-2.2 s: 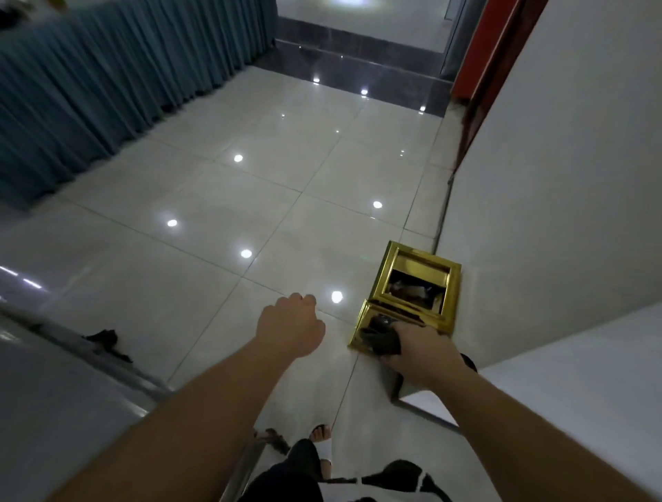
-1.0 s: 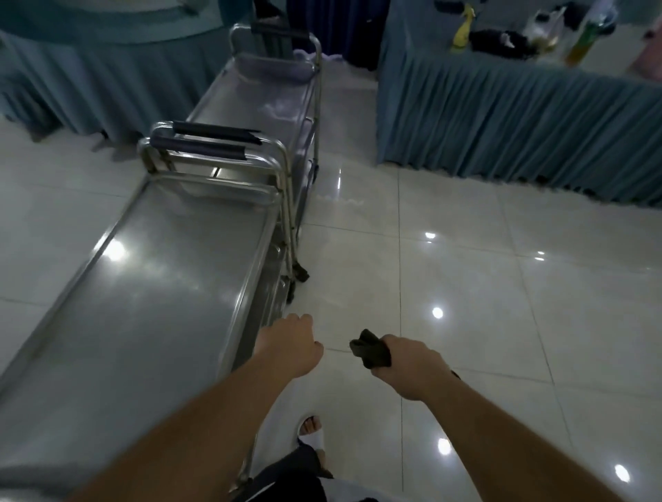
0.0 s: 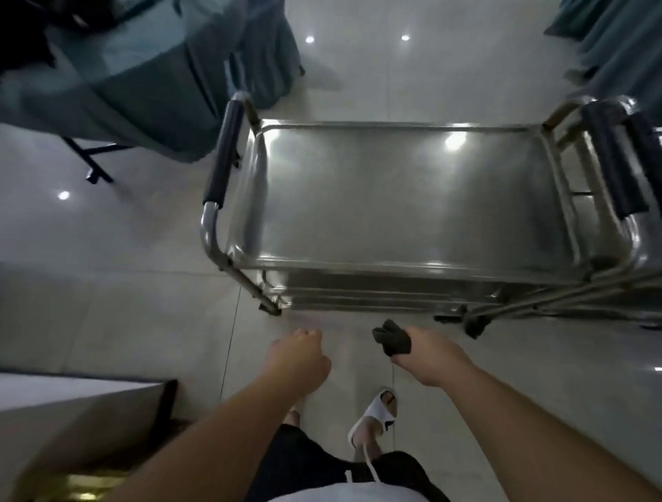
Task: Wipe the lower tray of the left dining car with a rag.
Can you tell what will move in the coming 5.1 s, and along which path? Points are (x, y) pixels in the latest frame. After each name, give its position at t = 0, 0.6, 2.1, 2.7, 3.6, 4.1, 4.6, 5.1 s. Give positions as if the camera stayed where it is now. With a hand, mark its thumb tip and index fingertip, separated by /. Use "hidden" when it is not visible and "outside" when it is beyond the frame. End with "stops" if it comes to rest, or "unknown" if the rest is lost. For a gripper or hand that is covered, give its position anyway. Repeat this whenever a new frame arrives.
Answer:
dark cleaning rag: (392, 338) (310, 388) (316, 297) (283, 280) (320, 274) (343, 262) (278, 274) (294, 257)
left hand: (323, 355)/(317, 337) (258, 387)/(256, 373) (292, 317)/(291, 308) (276, 299)/(267, 296) (273, 298)/(271, 303) stops
right hand: (390, 356)/(399, 348) (305, 406)/(315, 393) (310, 296)/(315, 292) (282, 285)/(285, 277) (308, 282)/(314, 272) (339, 269)/(343, 262) (273, 285)/(272, 272) (286, 264)/(288, 253)

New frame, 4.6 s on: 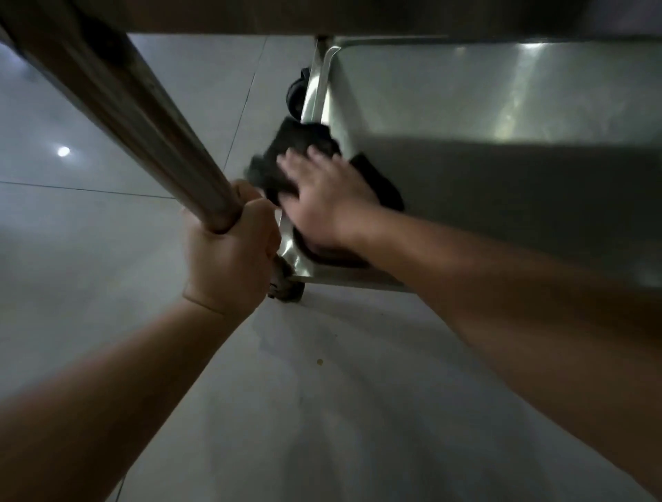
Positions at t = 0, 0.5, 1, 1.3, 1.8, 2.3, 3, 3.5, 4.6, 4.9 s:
dark cleaning rag: (302, 160) (355, 115) (326, 224) (411, 230) (555, 239) outside outside outside outside outside
left hand: (271, 213)/(256, 229) (264, 217)/(260, 235) (264, 221)/(262, 235) (269, 224)/(245, 226) (477, 325)/(480, 324) (619, 290)/(592, 263) (602, 261)/(544, 212) (608, 264)/(545, 211) (600, 270)/(544, 216) (597, 268)/(541, 217)
right hand: (281, 194)/(281, 155) (327, 134)/(333, 112) (322, 264)/(305, 226) (408, 271)/(387, 231) (546, 278)/(520, 233) outside outside outside outside outside

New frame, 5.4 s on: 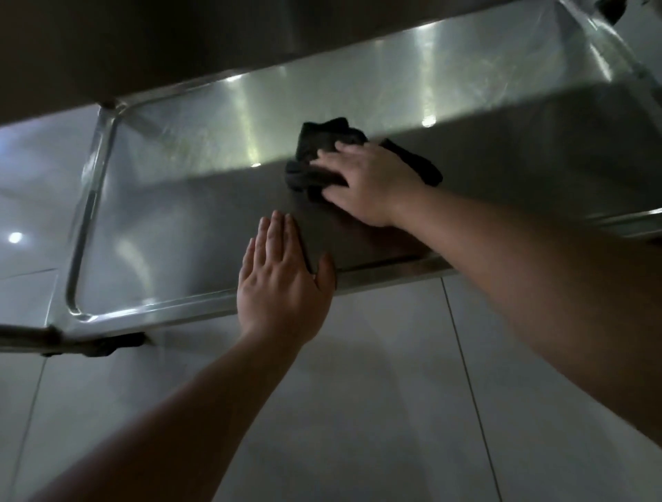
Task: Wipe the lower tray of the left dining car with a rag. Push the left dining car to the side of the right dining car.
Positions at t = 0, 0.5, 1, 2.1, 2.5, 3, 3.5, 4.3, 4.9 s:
dark cleaning rag: (329, 155) (614, 164) (274, 237) (234, 192) (376, 159) (218, 298) (254, 327) hidden hidden
left hand: (324, 250)/(282, 217) (310, 245)/(281, 207) (146, 271)/(123, 235) (126, 285)/(104, 247) (126, 282)/(105, 246) (128, 277)/(114, 248) (186, 315)/(194, 281) unknown
right hand: (323, 188)/(314, 159) (590, 183)/(613, 179) (263, 276)/(258, 239) (234, 223)/(232, 192) (346, 178)/(374, 167) (233, 324)/(220, 288) (260, 350)/(254, 316) unknown

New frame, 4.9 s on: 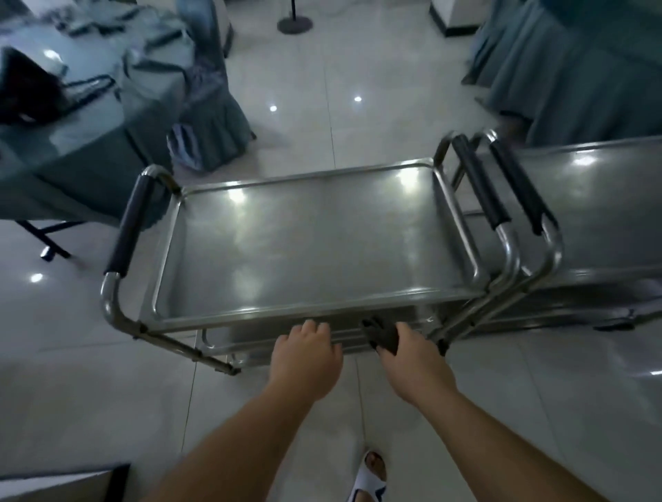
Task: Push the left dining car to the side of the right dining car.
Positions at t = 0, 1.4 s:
dark cleaning rag: (381, 333) (484, 205)
left hand: (338, 340)/(325, 329) (425, 192)/(414, 190)
right hand: (379, 341)/(390, 335) (477, 219)/(509, 197)

